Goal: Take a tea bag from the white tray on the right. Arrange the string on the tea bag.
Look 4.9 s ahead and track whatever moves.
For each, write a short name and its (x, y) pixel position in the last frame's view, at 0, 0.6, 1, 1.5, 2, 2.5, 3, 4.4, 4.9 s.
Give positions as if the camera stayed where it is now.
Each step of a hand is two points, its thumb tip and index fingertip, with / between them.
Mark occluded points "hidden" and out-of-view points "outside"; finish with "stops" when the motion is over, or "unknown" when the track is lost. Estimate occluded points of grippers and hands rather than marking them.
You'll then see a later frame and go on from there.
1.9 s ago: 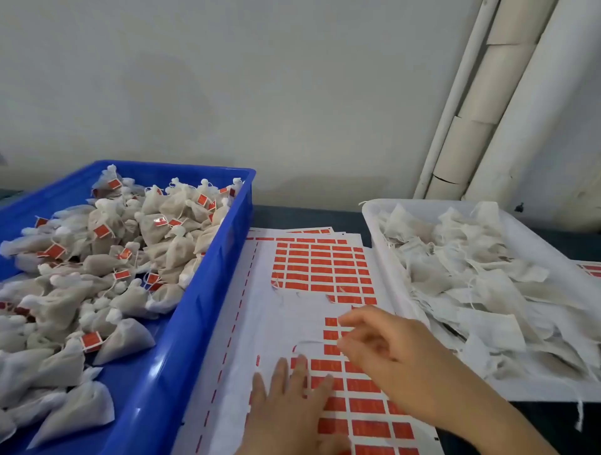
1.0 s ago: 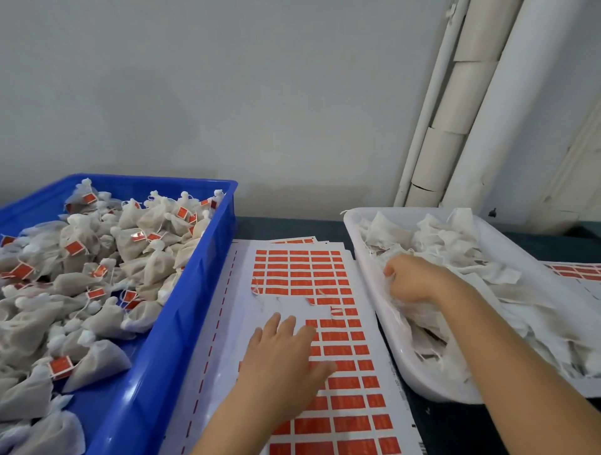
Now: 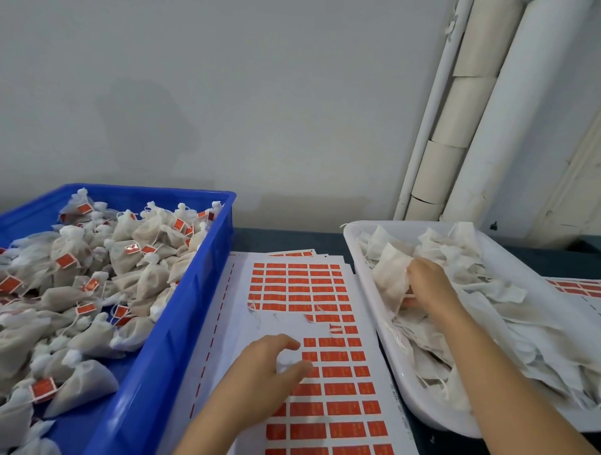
white cloth tea bag: (392, 273) (306, 293) (282, 325) (283, 351) (280, 348) (282, 351) (286, 346) (292, 346) (299, 350)
left hand: (314, 356)/(306, 335) (314, 301)/(294, 259) (290, 299)/(285, 290) (300, 318)/(301, 319) (290, 308)/(292, 316) (290, 314)/(289, 328) (289, 311)/(293, 317) (294, 313)/(294, 316) (284, 334)/(288, 332)
right hand: (412, 271)/(407, 276) (308, 262)/(312, 276) (299, 300)/(299, 294) (309, 305)/(301, 309) (318, 289)/(299, 296) (323, 290)/(310, 298) (331, 296)/(321, 295) (309, 321)/(303, 320) (301, 322)/(299, 329)

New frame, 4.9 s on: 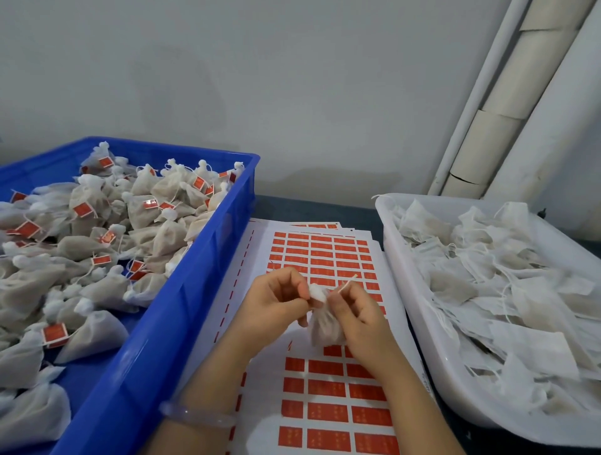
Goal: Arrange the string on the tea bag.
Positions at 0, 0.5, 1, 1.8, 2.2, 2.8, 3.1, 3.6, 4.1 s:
white cloth tea bag: (323, 322) (319, 312) (310, 299) (310, 328) (317, 328) (312, 327) (314, 322) (318, 321) (309, 320)
left hand: (307, 303)/(312, 301) (303, 293)/(316, 292) (325, 277)/(335, 282) (328, 300)/(328, 291) (334, 298)/(336, 288) (326, 297)/(333, 288) (320, 295)/(329, 279) (321, 292)/(333, 292) (314, 286)/(317, 285)
right hand: (328, 291)/(324, 299) (323, 292)/(320, 291) (315, 296)/(311, 290) (319, 295)/(308, 291) (323, 292)/(309, 291) (322, 291)/(313, 285) (324, 299)/(314, 288) (320, 292)/(325, 287) (315, 295)/(325, 292)

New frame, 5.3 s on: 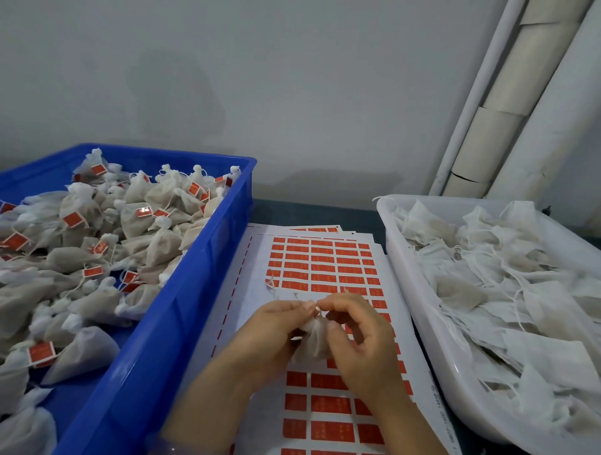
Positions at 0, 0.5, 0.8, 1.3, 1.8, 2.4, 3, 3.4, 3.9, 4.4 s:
white cloth tea bag: (313, 341) (319, 338) (325, 347) (303, 319) (306, 337) (316, 328) (309, 354) (319, 361) (323, 352) (305, 367)
left hand: (315, 300)/(335, 318) (319, 297)/(326, 308) (336, 330)/(335, 322) (324, 312)/(318, 293) (321, 302)/(314, 282) (329, 329)/(328, 289) (327, 358)/(336, 296) (323, 349)/(330, 294) (318, 329)/(323, 322) (311, 337)/(312, 337)
right hand: (321, 314)/(314, 305) (327, 303)/(326, 306) (332, 304)/(332, 297) (334, 305)/(326, 295) (325, 311)/(317, 305) (327, 303)/(320, 300) (303, 314)/(304, 306) (311, 308)/(312, 307) (331, 305)/(328, 309) (340, 306)/(339, 316)

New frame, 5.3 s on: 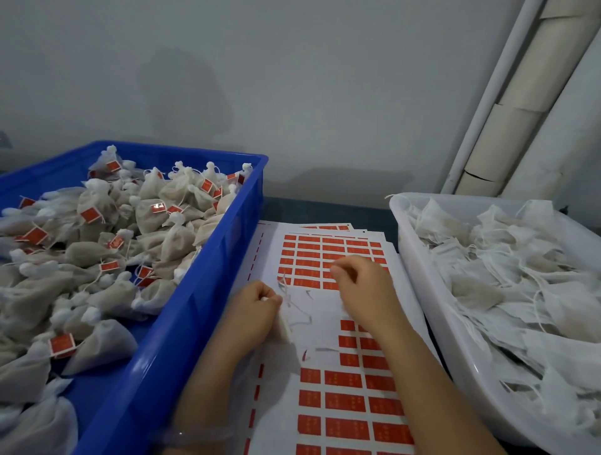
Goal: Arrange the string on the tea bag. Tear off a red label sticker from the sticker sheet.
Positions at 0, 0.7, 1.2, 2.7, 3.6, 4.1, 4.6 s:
white cloth tea bag: (280, 327) (286, 318) (282, 312) (284, 304) (286, 305) (283, 304) (279, 303)
red label sticker: (300, 282) (290, 281) stops
left hand: (277, 290)/(278, 299) (272, 285)/(274, 289) (266, 279)/(268, 282) (295, 291)/(277, 265) (289, 291)/(281, 267) (284, 288)/(273, 266) (271, 280)/(269, 266)
right hand: (327, 264)/(323, 260) (274, 273)/(285, 269) (281, 274)/(286, 274) (290, 282)/(287, 277) (297, 271)/(294, 271) (296, 272)/(294, 269) (281, 279)/(288, 271)

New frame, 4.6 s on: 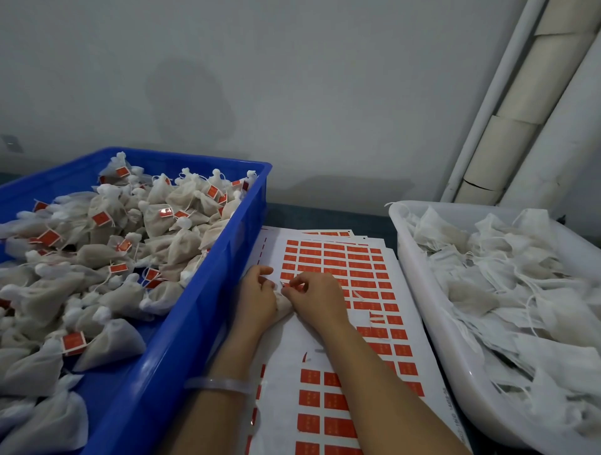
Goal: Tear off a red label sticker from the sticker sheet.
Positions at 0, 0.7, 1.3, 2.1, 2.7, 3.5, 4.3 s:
left hand: (274, 283)/(272, 270) (279, 285)/(273, 267) (291, 288)/(286, 273) (290, 276)/(287, 280) (280, 278)/(282, 270) (292, 285)/(288, 280) (268, 274)/(267, 277)

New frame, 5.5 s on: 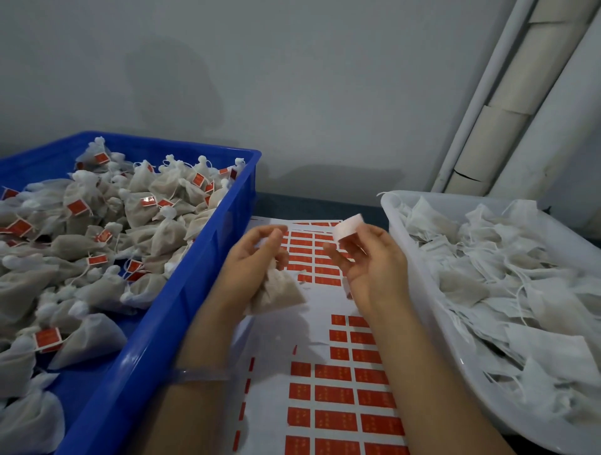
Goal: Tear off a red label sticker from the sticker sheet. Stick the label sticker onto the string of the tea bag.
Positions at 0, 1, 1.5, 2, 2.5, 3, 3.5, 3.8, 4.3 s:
white cloth tea bag: (276, 291) (253, 337) (258, 349) (250, 350) (251, 346) (290, 309) (313, 325) (313, 320) (318, 338)
red label sticker: (347, 228) (342, 239) (308, 267) (297, 274) (297, 274) (352, 238) (344, 290) (355, 302) (358, 293)
left hand: (280, 231)/(290, 229) (298, 288)/(305, 278) (297, 323)/(307, 294) (286, 322)/(288, 316) (294, 306)/(297, 299) (305, 241)/(311, 245) (318, 267)/(315, 249) (317, 267)/(316, 252) (339, 305)/(326, 294)
right hand: (355, 223)/(353, 221) (348, 234)/(329, 237) (315, 263)/(304, 272) (303, 269)/(286, 270) (305, 267)/(280, 265) (362, 254)/(347, 244) (353, 289)/(341, 276) (345, 295)/(321, 290) (355, 293)/(340, 287)

